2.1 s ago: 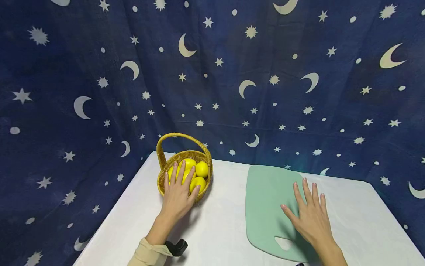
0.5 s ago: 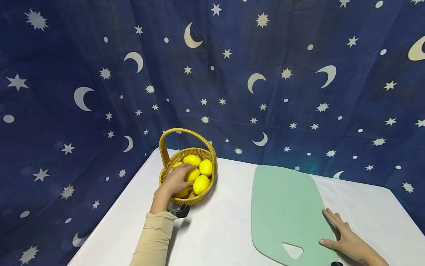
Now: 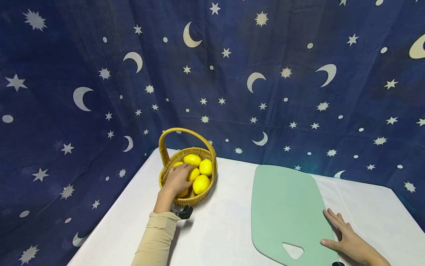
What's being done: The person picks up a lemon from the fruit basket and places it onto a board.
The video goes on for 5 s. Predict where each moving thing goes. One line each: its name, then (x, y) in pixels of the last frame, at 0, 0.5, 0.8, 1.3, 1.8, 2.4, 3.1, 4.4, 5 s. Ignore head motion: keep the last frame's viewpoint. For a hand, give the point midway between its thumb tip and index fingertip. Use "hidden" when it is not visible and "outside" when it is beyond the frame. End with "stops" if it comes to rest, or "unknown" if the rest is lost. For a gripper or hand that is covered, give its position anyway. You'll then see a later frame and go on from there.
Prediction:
yellow lemon: (193, 174) (193, 174) (193, 174) (193, 172) (192, 171) (193, 171) (202, 176) (256, 175) (264, 170)
left hand: (196, 174) (195, 174) (195, 173) (195, 171) (196, 170) (197, 170) (205, 176) (259, 175) (266, 170)

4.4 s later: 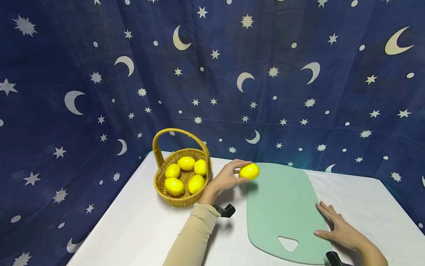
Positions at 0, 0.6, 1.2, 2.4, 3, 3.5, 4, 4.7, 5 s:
yellow lemon: (249, 172) (257, 167) (257, 168) (259, 169) (259, 170) stops

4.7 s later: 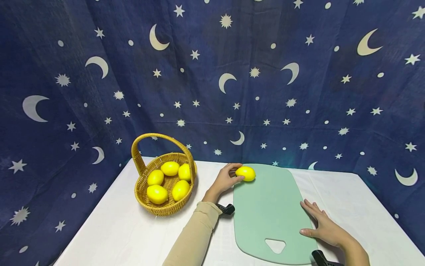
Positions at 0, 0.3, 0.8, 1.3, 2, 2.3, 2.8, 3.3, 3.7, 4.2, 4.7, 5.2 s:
left hand: (245, 172) (245, 172) (244, 171) (243, 170) (242, 171) (239, 174) (231, 181) (222, 185) (215, 184) (206, 186) (190, 185) (187, 184)

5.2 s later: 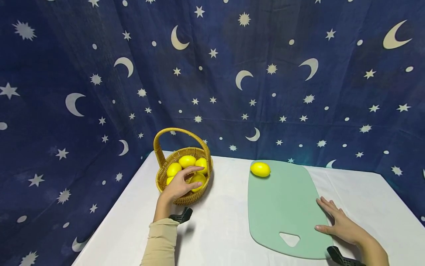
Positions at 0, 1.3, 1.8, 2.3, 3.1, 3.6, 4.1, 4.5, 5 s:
yellow lemon: (198, 183) (198, 182) (198, 181) (197, 179) (201, 178) (222, 181) (247, 182) (254, 179) (255, 181)
left hand: (203, 177) (202, 181) (202, 180) (200, 178) (205, 177) (227, 182) (253, 184) (256, 180) (257, 181)

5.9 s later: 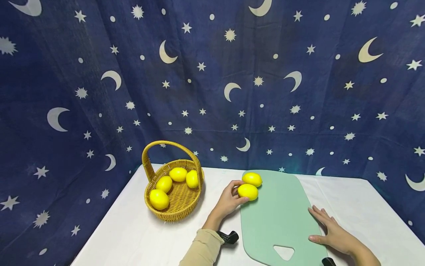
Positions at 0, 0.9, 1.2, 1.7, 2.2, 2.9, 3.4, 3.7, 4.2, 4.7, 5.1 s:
left hand: (248, 192) (249, 191) (249, 191) (249, 191) (249, 191) (249, 191) (248, 190) (246, 188) (244, 189) (234, 187) (223, 185)

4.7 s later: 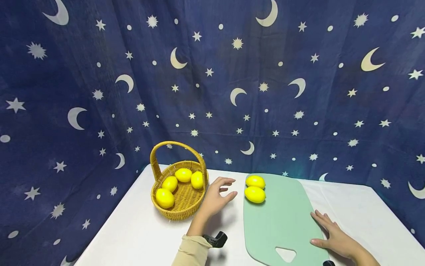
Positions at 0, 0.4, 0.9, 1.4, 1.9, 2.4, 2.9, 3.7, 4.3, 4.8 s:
yellow lemon: (197, 180) (197, 180) (197, 180) (197, 180) (197, 180) (197, 179) (198, 184) (196, 186) (195, 190) (194, 191)
left hand: (238, 188) (227, 185) (214, 189) (203, 184) (200, 177) (200, 180) (201, 184) (197, 186) (197, 189) (194, 190)

